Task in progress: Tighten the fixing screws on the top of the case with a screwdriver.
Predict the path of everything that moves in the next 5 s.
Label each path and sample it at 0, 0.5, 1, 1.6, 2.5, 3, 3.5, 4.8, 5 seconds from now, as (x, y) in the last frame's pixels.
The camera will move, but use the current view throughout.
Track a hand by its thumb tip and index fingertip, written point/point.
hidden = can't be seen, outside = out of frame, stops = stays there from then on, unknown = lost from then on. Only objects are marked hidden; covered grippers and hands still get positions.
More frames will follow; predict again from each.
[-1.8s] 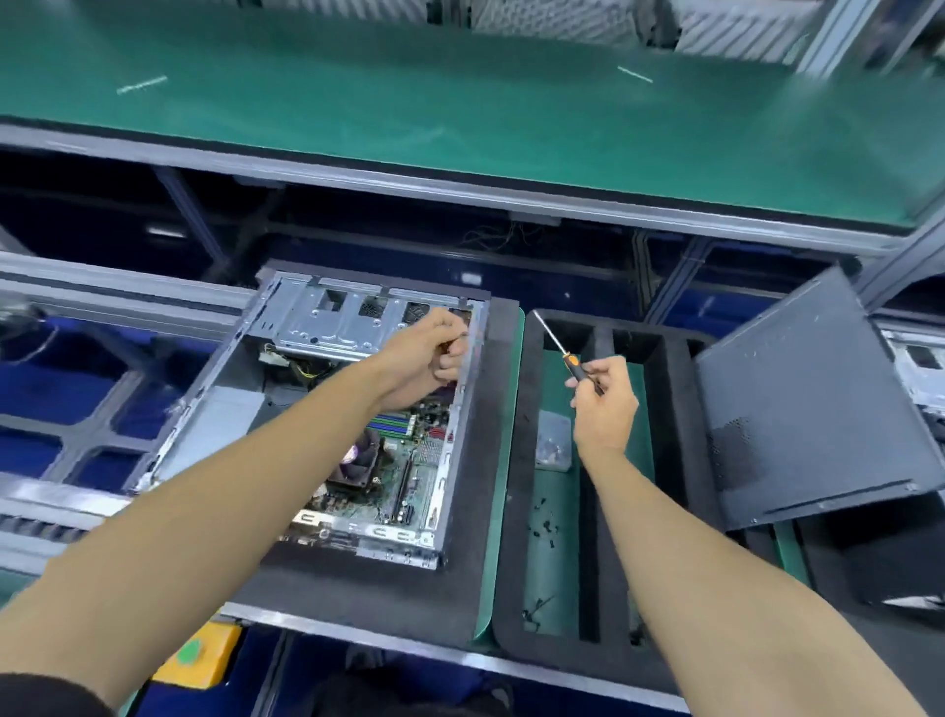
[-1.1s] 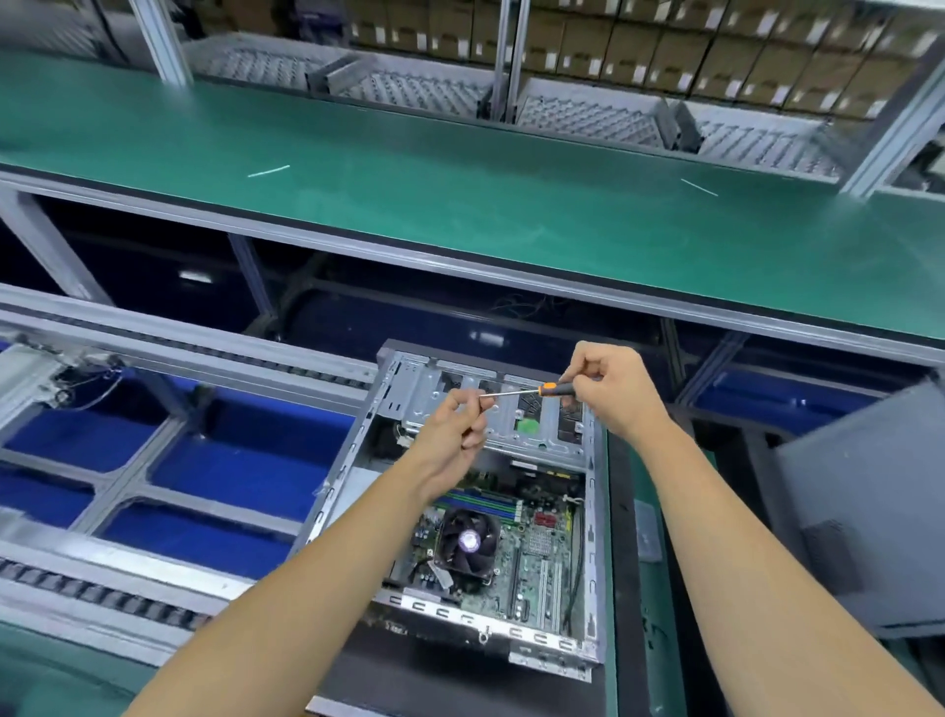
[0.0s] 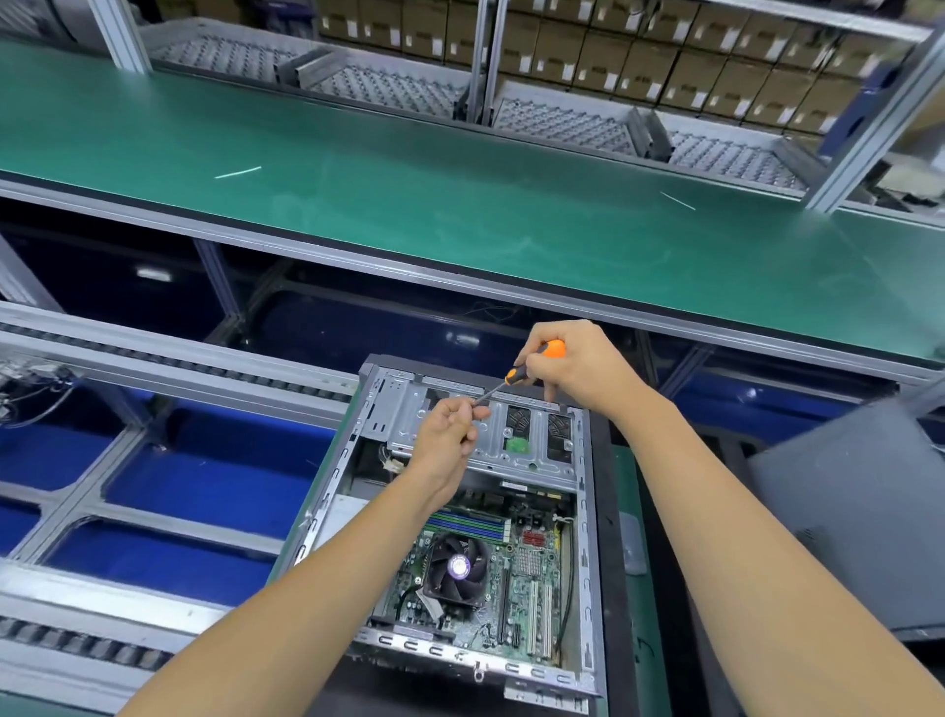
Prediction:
orange and black screwdriver: (515, 374) (532, 373) (550, 382) (550, 390) (548, 389) (545, 392) (537, 406) (518, 409) (515, 409)
left hand: (467, 408)/(473, 410) (467, 417)/(481, 415) (507, 476)/(502, 496) (523, 486)/(512, 503) (523, 486)/(512, 500) (523, 481)/(512, 502) (512, 466)/(507, 497) stops
right hand: (535, 366)/(525, 372) (552, 361)/(544, 368) (569, 368)/(564, 376) (568, 376)/(560, 384) (565, 373)/(560, 382) (559, 378)/(555, 385) (551, 393)/(549, 400) (522, 395)/(526, 401) (512, 394)/(518, 388)

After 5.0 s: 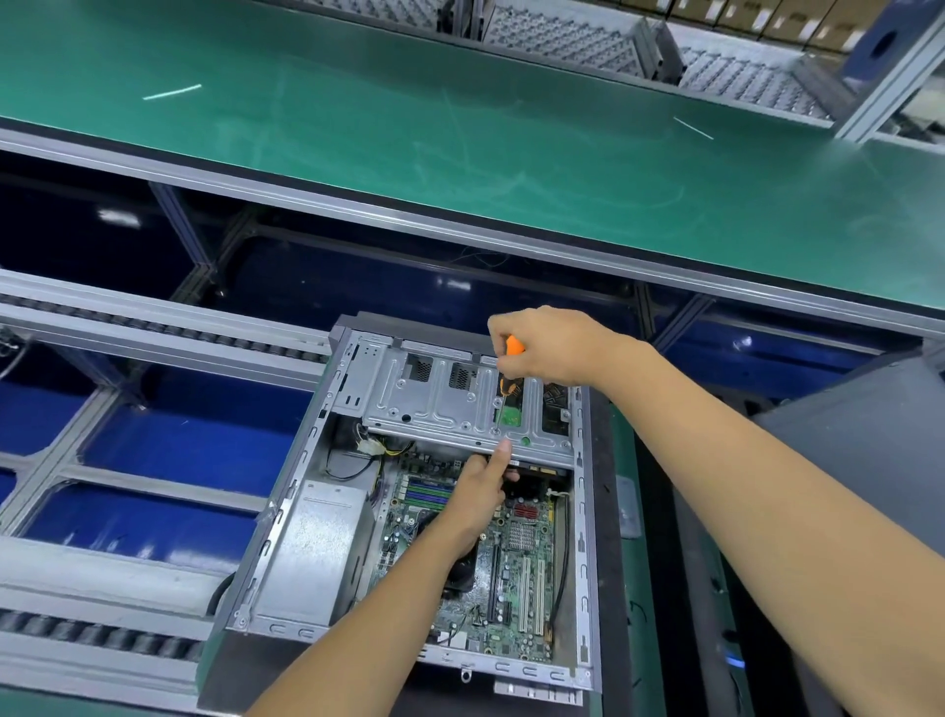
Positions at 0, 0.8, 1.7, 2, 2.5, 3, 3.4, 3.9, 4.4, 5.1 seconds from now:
orange and black screwdriver: (506, 383) (513, 393) (515, 393) (515, 391) (504, 392) (504, 393) (504, 395) (510, 391) (544, 387) (566, 404)
left hand: (507, 442)/(503, 475) (508, 443)/(504, 472) (509, 442)/(504, 471) (509, 443)/(503, 470) (508, 443)/(500, 472) (508, 442)/(500, 473) (509, 442)/(502, 473) (510, 443)/(507, 470) (507, 445)/(504, 474) (536, 457)/(523, 435)
right hand: (502, 365)/(509, 359) (517, 375)/(521, 368) (523, 367)/(524, 362) (534, 374)/(520, 362) (520, 375)/(497, 371) (524, 378)/(503, 376) (506, 373)/(515, 373) (514, 367)/(525, 368) (555, 365)/(565, 367) (580, 377)/(590, 381)

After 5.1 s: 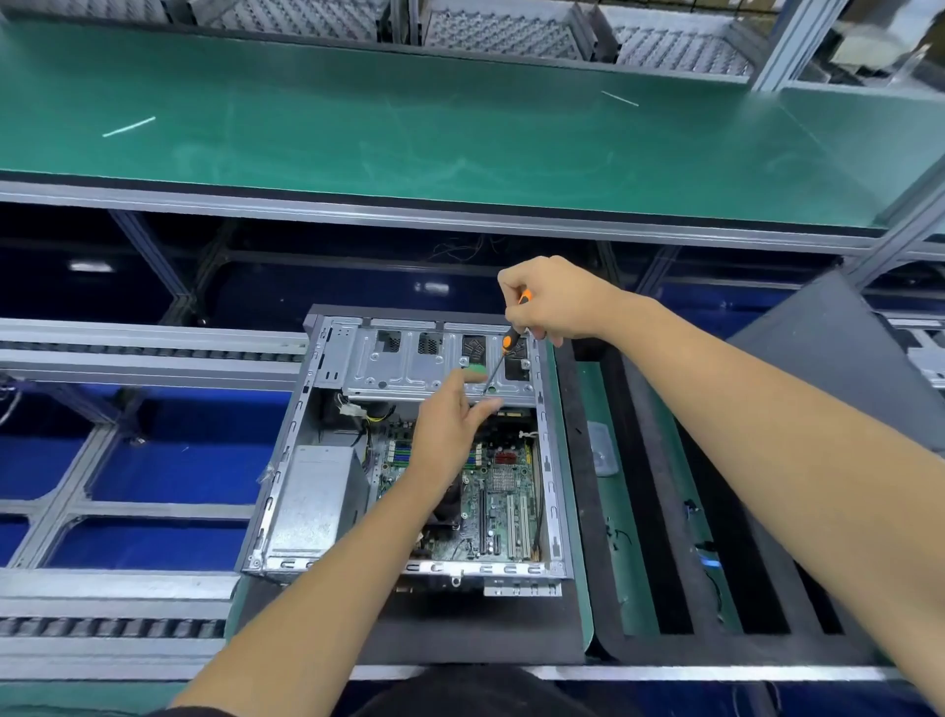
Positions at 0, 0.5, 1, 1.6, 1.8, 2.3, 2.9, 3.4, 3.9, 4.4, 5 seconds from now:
orange and black screwdriver: (509, 340) (597, 352) (674, 453) (673, 465) (673, 468) (671, 472) (683, 422) (673, 371) (681, 434) (683, 446) (669, 439)
left hand: (496, 396)/(483, 380) (575, 415)/(553, 418) (608, 503)/(608, 498) (605, 500)/(610, 502) (601, 506)/(606, 506) (600, 514)/(601, 513) (643, 451)/(653, 456) (613, 426)/(627, 428) (600, 490)/(607, 487) (595, 493)/(601, 494) (608, 469)/(600, 463)
right hand: (519, 316)/(526, 317) (608, 332)/(612, 328) (674, 435)/(680, 432) (669, 450)/(675, 447) (668, 452)/(675, 448) (668, 454)/(673, 450) (678, 407)/(686, 404) (676, 352)/(679, 352) (678, 419)/(683, 416) (677, 428)/(683, 426) (666, 421)/(671, 420)

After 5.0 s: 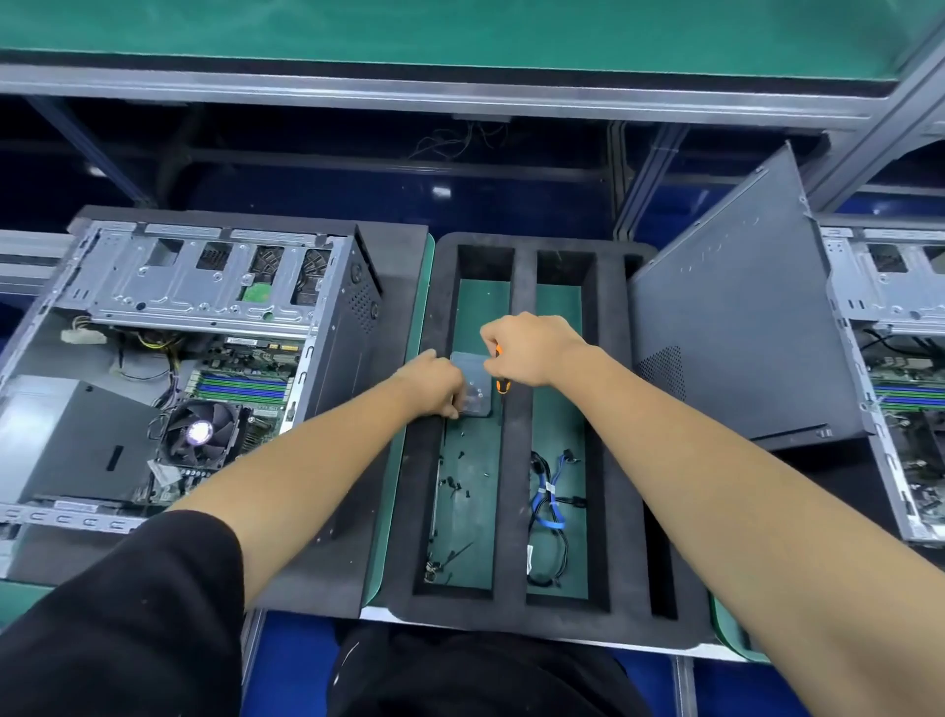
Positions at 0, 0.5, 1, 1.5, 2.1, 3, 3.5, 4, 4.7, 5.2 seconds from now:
orange and black screwdriver: (502, 384) (502, 395) (507, 391) (507, 393) (504, 395) (326, 152) (131, 141) (114, 128) (132, 127) (143, 139)
left hand: (453, 412)/(452, 403) (448, 425)/(476, 390) (453, 415)/(471, 403) (458, 418)/(476, 411) (453, 421)/(464, 414) (318, 248)/(313, 256) (179, 265)/(156, 248) (151, 235)/(143, 230) (167, 228)/(164, 221) (173, 233)/(189, 213)
right hand: (503, 361)/(507, 360) (497, 372)/(506, 372) (508, 369)/(514, 369) (506, 371)/(512, 370) (505, 373)/(511, 373) (321, 110)/(327, 107) (124, 99)/(125, 95) (113, 82)/(109, 81) (133, 85)/(128, 87) (147, 98)/(141, 102)

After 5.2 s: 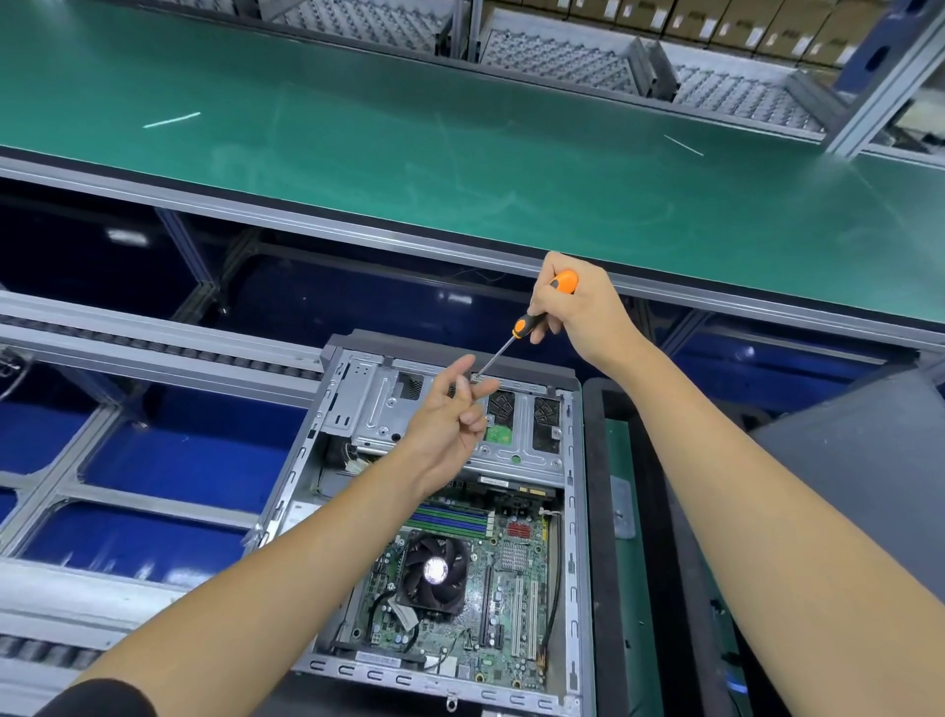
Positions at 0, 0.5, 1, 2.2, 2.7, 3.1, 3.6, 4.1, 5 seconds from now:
orange and black screwdriver: (523, 325) (520, 356) (514, 366) (504, 371) (498, 374) (498, 377) (496, 372) (501, 376) (491, 383)
left hand: (467, 382)/(479, 366) (481, 465)/(471, 500) (500, 461)/(477, 511) stops
right hand: (534, 298)/(541, 304) (523, 333)/(534, 335) (517, 345)/(525, 347) (503, 348)/(511, 353) (507, 363)/(497, 364) (509, 366)/(497, 368) (501, 347)/(498, 349) (508, 351)/(505, 352) (496, 367)/(487, 361)

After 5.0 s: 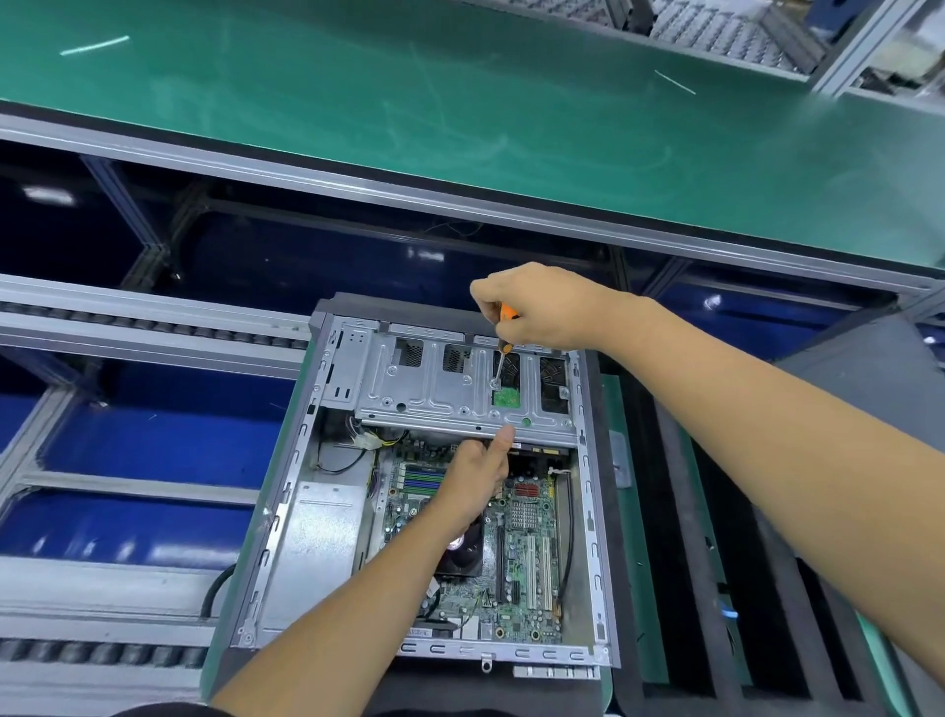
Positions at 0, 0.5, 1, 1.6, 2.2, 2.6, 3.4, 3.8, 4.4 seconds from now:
right hand: (509, 328)/(501, 322) (521, 325)/(501, 322) (520, 329)/(510, 322) (532, 321)/(510, 322) (520, 326)/(519, 321) (515, 325)/(504, 320) (524, 325)/(504, 325) (526, 326)/(503, 312) (538, 328)/(519, 312)

